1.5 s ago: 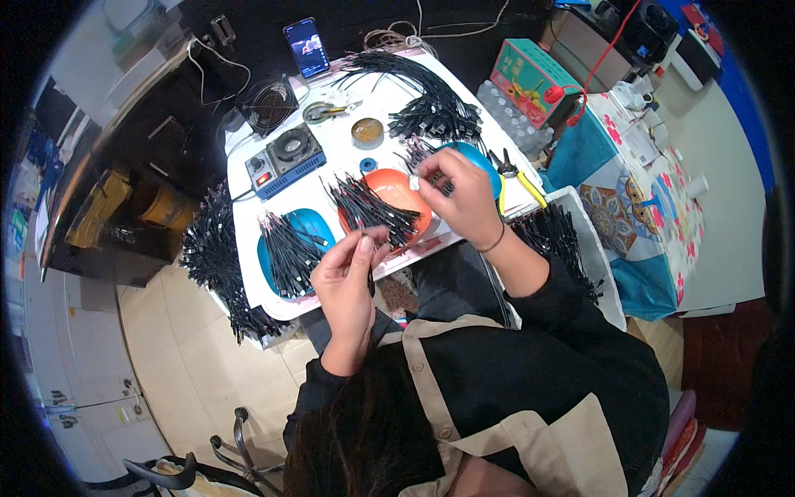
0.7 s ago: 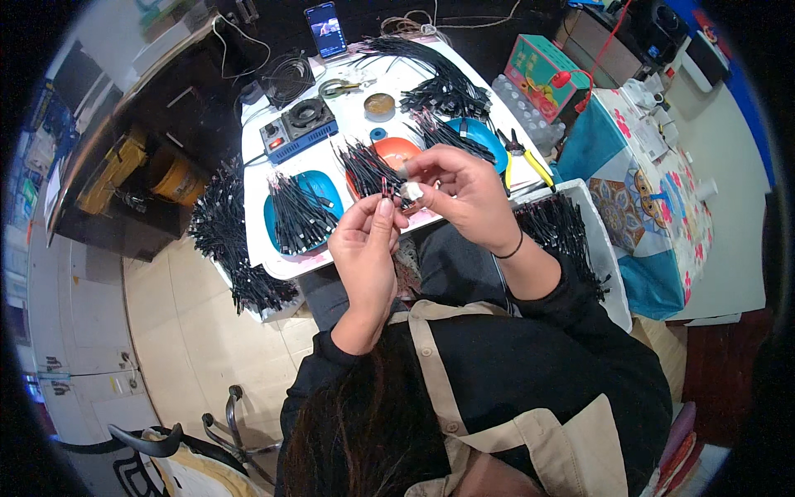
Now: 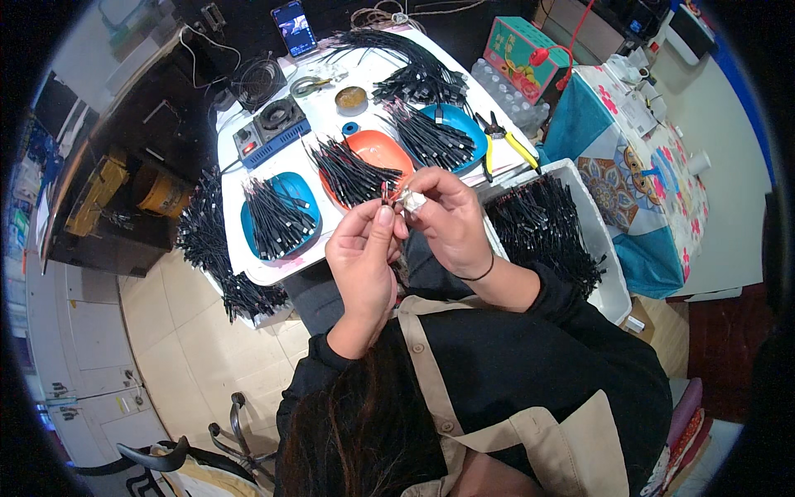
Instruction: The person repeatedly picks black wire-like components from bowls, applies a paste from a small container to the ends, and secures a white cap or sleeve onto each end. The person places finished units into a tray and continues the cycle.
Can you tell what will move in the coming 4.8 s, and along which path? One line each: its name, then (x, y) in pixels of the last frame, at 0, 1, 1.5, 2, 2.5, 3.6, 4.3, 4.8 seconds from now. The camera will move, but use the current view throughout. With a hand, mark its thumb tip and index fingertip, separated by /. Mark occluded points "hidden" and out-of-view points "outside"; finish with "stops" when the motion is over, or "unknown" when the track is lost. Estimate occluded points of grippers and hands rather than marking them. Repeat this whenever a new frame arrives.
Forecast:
black cable bundle: (393, 226) (343, 246) (350, 245) (358, 245) (373, 260) (382, 260) (363, 219) (354, 179)
short black cable: hidden hidden hidden (416, 177) (417, 190) (391, 265) hidden hidden
left hand: (383, 210)/(392, 200) (338, 218)/(345, 217) (361, 215)/(365, 210) (352, 231)/(361, 229) (369, 236)/(379, 233) (356, 236)/(371, 223) (355, 201)/(363, 191) (345, 161)/(356, 159)
right hand: (413, 199)/(410, 191) (659, 161)/(658, 158) (667, 93)/(663, 94) (418, 190)/(427, 189) (424, 196)/(440, 192) (412, 288)/(409, 285) (369, 188)/(366, 185) (366, 147)/(359, 144)

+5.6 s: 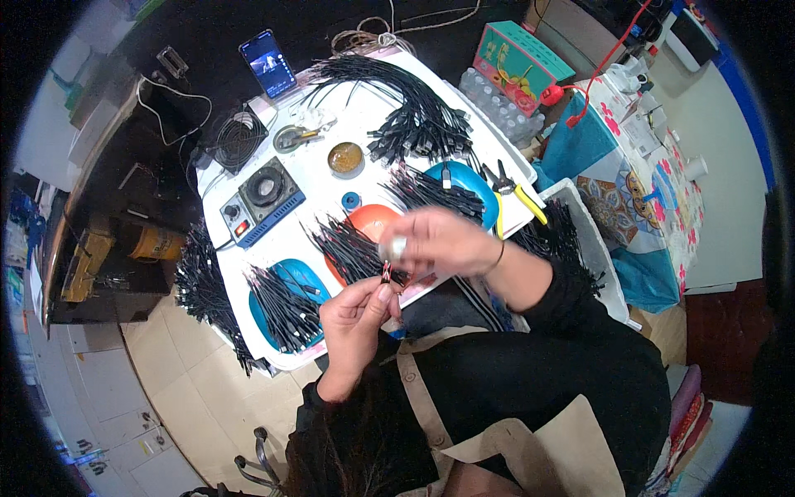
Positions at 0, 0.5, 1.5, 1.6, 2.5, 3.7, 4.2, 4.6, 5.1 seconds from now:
black cable bundle: (389, 283) (350, 280) (333, 347) (344, 346) (373, 315) stops
long black USB cable: hidden (404, 102) (401, 318) (407, 322) hidden hidden hidden hidden hidden
left hand: (384, 287)/(394, 281) (347, 273)/(362, 265) (314, 327)/(332, 322) (328, 322)/(345, 314) (367, 304)/(379, 297) (369, 311)/(374, 290) (370, 315)/(372, 293) (374, 317)/(374, 297) (367, 319)/(376, 302)
right hand: (396, 251)/(385, 253) (409, 105)/(420, 106) (370, 276)/(350, 263) (364, 277)/(351, 266) (398, 294)/(389, 278) (391, 298)/(389, 288) (384, 298)/(376, 285) (386, 302)/(381, 289) (401, 291)/(383, 280)

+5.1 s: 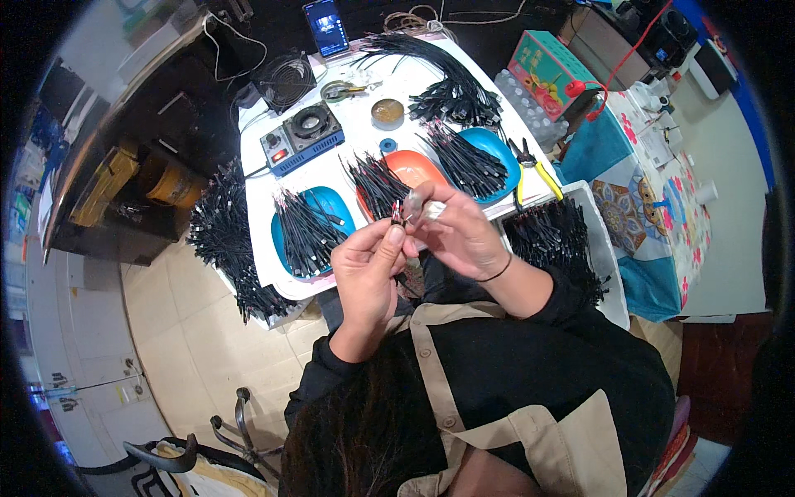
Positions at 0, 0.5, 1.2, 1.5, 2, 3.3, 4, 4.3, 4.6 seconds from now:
black cable bundle: (400, 234) (409, 237) (417, 237) (415, 232) (408, 246) (436, 283) (435, 293) (384, 311) (433, 308)
left hand: (396, 229)/(406, 217) (405, 235)/(420, 234) (414, 238)/(427, 235) (415, 238)/(425, 235) (405, 250)/(415, 247) (436, 286)/(442, 288) (439, 294)/(440, 287) (436, 324)/(448, 298) (432, 317)/(438, 302)
right hand: (433, 206)/(416, 197) (424, 215)/(406, 215) (424, 219)/(412, 216) (420, 217)/(407, 211) (442, 198)/(430, 213) (457, 274)/(458, 265) (467, 279)/(463, 276) (465, 300)/(462, 297) (465, 310)/(455, 312)

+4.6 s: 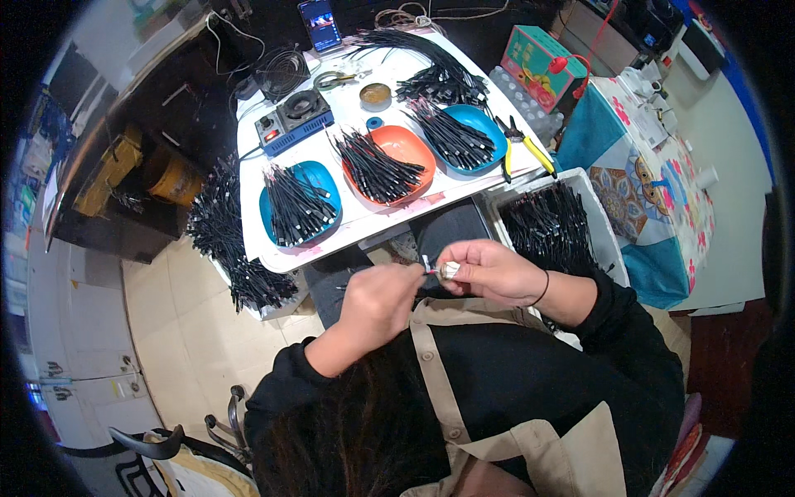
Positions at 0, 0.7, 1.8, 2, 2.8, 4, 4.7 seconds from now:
black cable bundle: (416, 272) (413, 279) (422, 284) (416, 277) (417, 278) (391, 161) (345, 128)
left hand: (416, 282)/(421, 265) (409, 282)/(416, 273) (421, 287)/(424, 276) (415, 284)/(423, 271) (417, 284)/(427, 272) (382, 171)/(387, 162) (370, 97)/(371, 91)
right hand: (450, 274)/(440, 278) (430, 277)/(431, 262) (440, 272)/(437, 279) (447, 271)/(436, 257) (448, 269)/(436, 270) (417, 160)/(410, 141) (439, 149)/(429, 134)

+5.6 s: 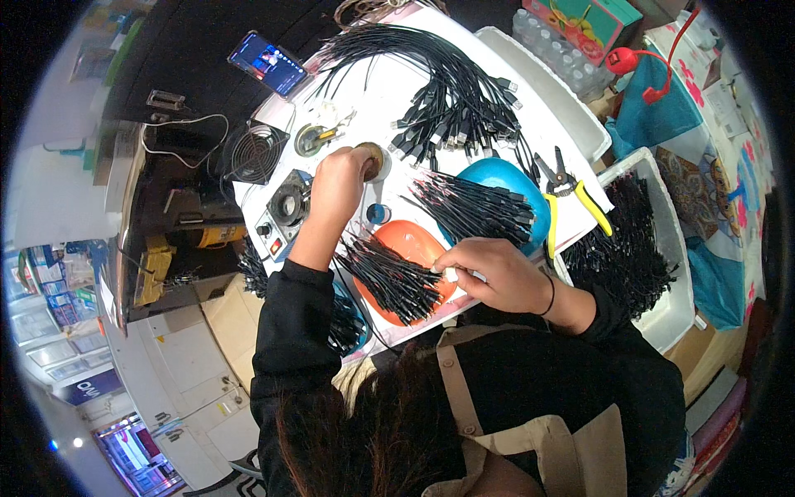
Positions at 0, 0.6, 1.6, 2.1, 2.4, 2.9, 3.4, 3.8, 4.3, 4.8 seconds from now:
black cable bundle: (348, 230) (277, 213) (280, 210) (413, 376) (733, 314) (633, 208) hidden hidden hidden hidden
short black cable: hidden hidden hidden hidden hidden hidden hidden (329, 282) (333, 314) (357, 355)
short black cable: hidden hidden hidden hidden hidden hidden hidden (394, 263) (397, 257) (362, 338)
left hand: (363, 164)/(367, 155) (273, 216)/(271, 209) (277, 210)/(275, 204) (397, 377)/(407, 354) (457, 366)/(459, 329) (378, 345)/(383, 335) (337, 288)/(328, 298) (330, 286)/(331, 287) (319, 296)/(318, 283) (325, 332)/(332, 318)
right hand: (459, 272)/(443, 266) (458, 284)/(443, 280) (460, 290)/(447, 285) (412, 383)/(410, 365) (711, 333)/(694, 329) (628, 212)/(633, 212) (414, 281)/(420, 272) (400, 266)/(412, 260) (414, 263)/(419, 259) (393, 350)/(396, 347)

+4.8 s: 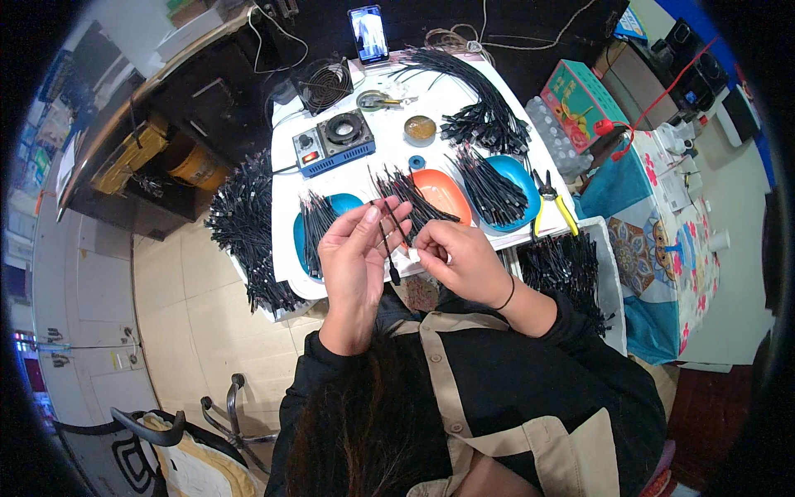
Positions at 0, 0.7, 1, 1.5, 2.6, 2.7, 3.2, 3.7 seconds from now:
short black cable: (386, 246) (401, 257) (400, 261) (403, 271) (402, 258) (401, 260) (404, 265) (403, 246)
short black cable: (400, 229) (405, 257) (403, 261) (406, 271) (406, 258) (405, 260) (408, 265) (405, 246)
left hand: (370, 209)/(381, 201) (394, 230)/(401, 223) (389, 232)/(395, 228) (390, 244)/(400, 240) (401, 255)/(399, 246) (398, 254)/(397, 246) (402, 258)/(403, 251) (400, 243)/(404, 229)
right hand: (420, 253)/(426, 247) (410, 220)/(404, 214) (416, 228)/(415, 217) (414, 231)/(405, 220) (412, 240)/(409, 232) (411, 244)/(411, 235) (411, 247)/(410, 236) (412, 220)/(396, 216)

